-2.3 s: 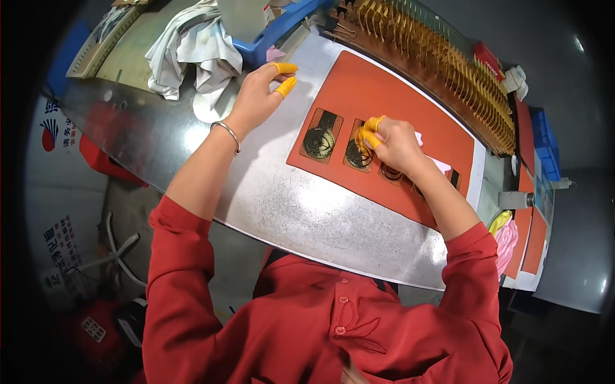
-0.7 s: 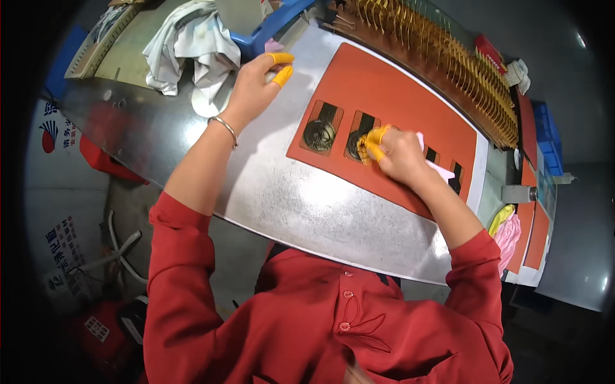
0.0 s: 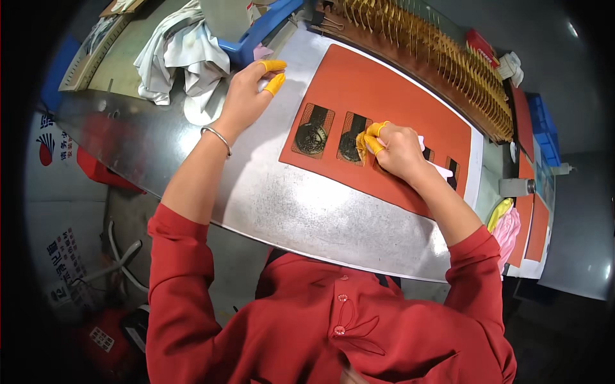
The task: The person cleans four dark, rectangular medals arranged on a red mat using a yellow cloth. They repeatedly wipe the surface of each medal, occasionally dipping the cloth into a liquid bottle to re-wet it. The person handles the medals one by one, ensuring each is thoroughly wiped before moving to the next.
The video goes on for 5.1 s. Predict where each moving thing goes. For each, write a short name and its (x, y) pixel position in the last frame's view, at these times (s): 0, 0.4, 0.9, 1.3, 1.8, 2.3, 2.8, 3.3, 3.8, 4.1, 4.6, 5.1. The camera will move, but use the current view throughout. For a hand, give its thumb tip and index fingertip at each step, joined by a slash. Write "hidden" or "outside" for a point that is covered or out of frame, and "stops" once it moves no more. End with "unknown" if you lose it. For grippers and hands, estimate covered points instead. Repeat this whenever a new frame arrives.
pink wiping cloth: (430, 163) (427, 156) (423, 179) (425, 178) (408, 140) (404, 141) (415, 131) (418, 136) (420, 143) (418, 136) (414, 126) (420, 159)
right hand: (370, 135)/(376, 135) (364, 136)/(367, 131) (360, 161)/(367, 160) (357, 161)/(362, 158) (354, 146)/(358, 142) (354, 161)/(356, 157) (360, 116)/(362, 112) (363, 119)/(367, 118) (364, 121)/(366, 116) (366, 118)/(370, 116) (354, 125)/(356, 122) (363, 162)/(365, 159)

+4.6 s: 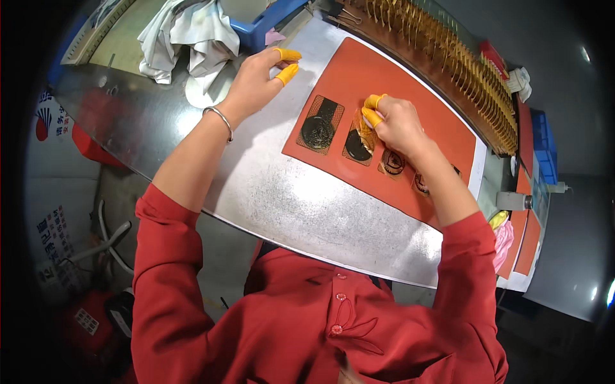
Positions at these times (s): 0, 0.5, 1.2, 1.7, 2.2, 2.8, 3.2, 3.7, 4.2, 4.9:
pink wiping cloth: (423, 132) (425, 165) (415, 134) (440, 118) outside outside outside (460, 154) (438, 175) (436, 174)
left hand: (292, 70)/(296, 58) (289, 70)/(295, 59) (290, 70)/(294, 58) (250, 30)/(242, 9) (263, 0)/outside outside outside (302, 36)/(285, 4) (307, 59)/(307, 33) (308, 57)/(311, 37)
right hand: (361, 124)/(364, 121) (368, 162)/(370, 159) (361, 130)/(361, 125) (422, 75)/(421, 75) outside outside outside (448, 119)/(445, 131) (388, 143)/(396, 146) (382, 150)/(388, 148)

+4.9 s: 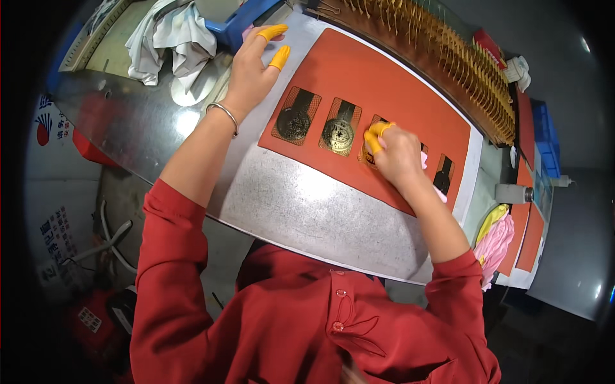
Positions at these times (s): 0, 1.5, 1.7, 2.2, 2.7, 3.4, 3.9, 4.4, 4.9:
pink wiping cloth: (424, 163) (429, 151) (431, 172) (430, 164) (433, 170) (432, 143) (433, 178) (437, 152) (438, 166)
left hand: (283, 51)/(284, 30) (280, 51)/(282, 39) (282, 53)/(285, 40) (281, 51)/(284, 38) (278, 51)/(281, 38) (277, 53)/(282, 40) (277, 52)/(281, 40) stops
right hand: (366, 140)/(372, 138) (375, 140)/(382, 139) (370, 152)/(379, 153) (371, 150)/(371, 146) (372, 154)/(378, 153) (377, 139)/(380, 135) (374, 163)/(377, 158) (382, 145)/(389, 145) (383, 142)/(387, 141)

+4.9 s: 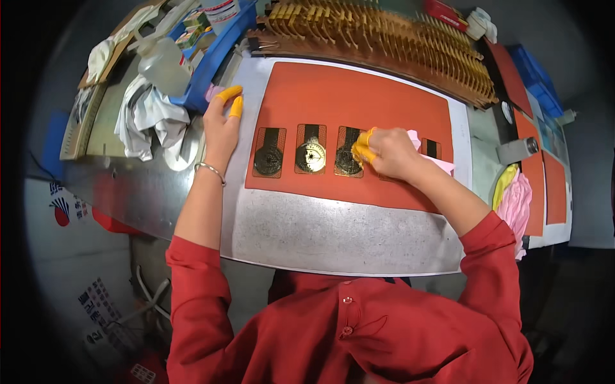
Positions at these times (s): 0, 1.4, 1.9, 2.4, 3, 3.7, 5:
pink wiping cloth: (424, 154) (417, 132) (420, 142) (420, 162) (417, 142) (439, 176) (271, 49)
left hand: (239, 102)/(239, 90) (244, 99)/(244, 87) (243, 98)/(243, 87) (244, 99)/(244, 88) (242, 99)/(242, 89) (245, 100)/(246, 89) (167, 75)/(139, 71)
right hand: (362, 148)/(367, 145) (362, 124)/(369, 124) (346, 138)/(351, 134) (364, 176)/(365, 171) (343, 143)/(348, 139) (374, 175)/(375, 170) (245, 1)/(236, 6)

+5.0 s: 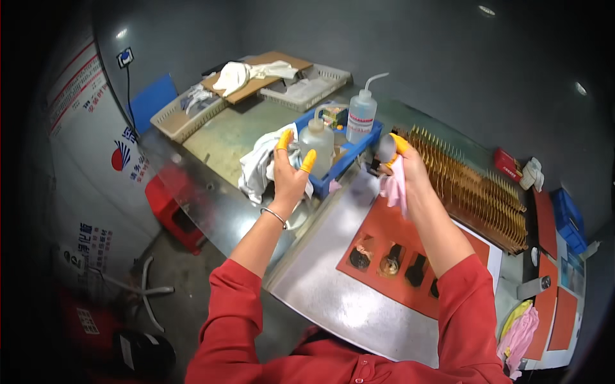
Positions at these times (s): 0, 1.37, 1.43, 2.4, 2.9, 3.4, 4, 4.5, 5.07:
pink wiping cloth: (395, 182) (358, 149) (358, 149) (466, 297) (469, 290) (467, 293) (467, 293) (463, 293) (472, 285)
left hand: (315, 156)/(292, 134) (326, 158)/(305, 142) (325, 157)/(305, 143) (358, 196)/(349, 172) (353, 205)/(355, 189) stops
right hand: (391, 138)/(385, 138) (356, 107)/(350, 108) (356, 104)/(350, 106) (462, 276)/(459, 280) (437, 275)/(441, 274) (432, 277)/(438, 279) (435, 278)/(440, 280) (430, 293)/(432, 291) (437, 282)/(440, 282)

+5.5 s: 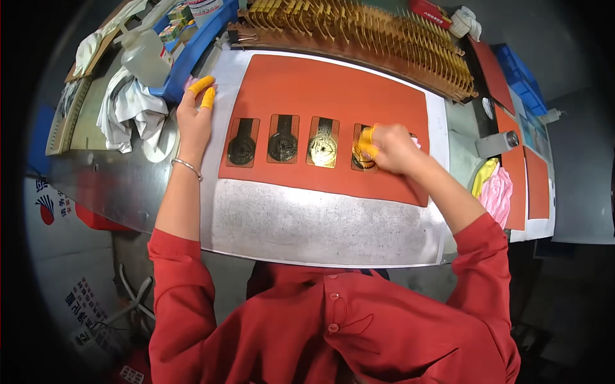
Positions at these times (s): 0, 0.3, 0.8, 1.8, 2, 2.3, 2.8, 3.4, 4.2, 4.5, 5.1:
pink wiping cloth: (415, 143) (415, 138) (420, 164) (427, 163) (426, 162) (426, 162) (421, 138) (424, 149) (417, 131) stops
right hand: (364, 145)/(371, 144) (364, 139)/(365, 135) (365, 163)/(366, 160) (371, 163)/(371, 159) (375, 165)/(377, 162) (372, 161)/(371, 157) (369, 140)/(370, 136) (369, 141)/(371, 137) (370, 126)/(376, 126) (369, 129)/(374, 128) (369, 132)/(374, 130)

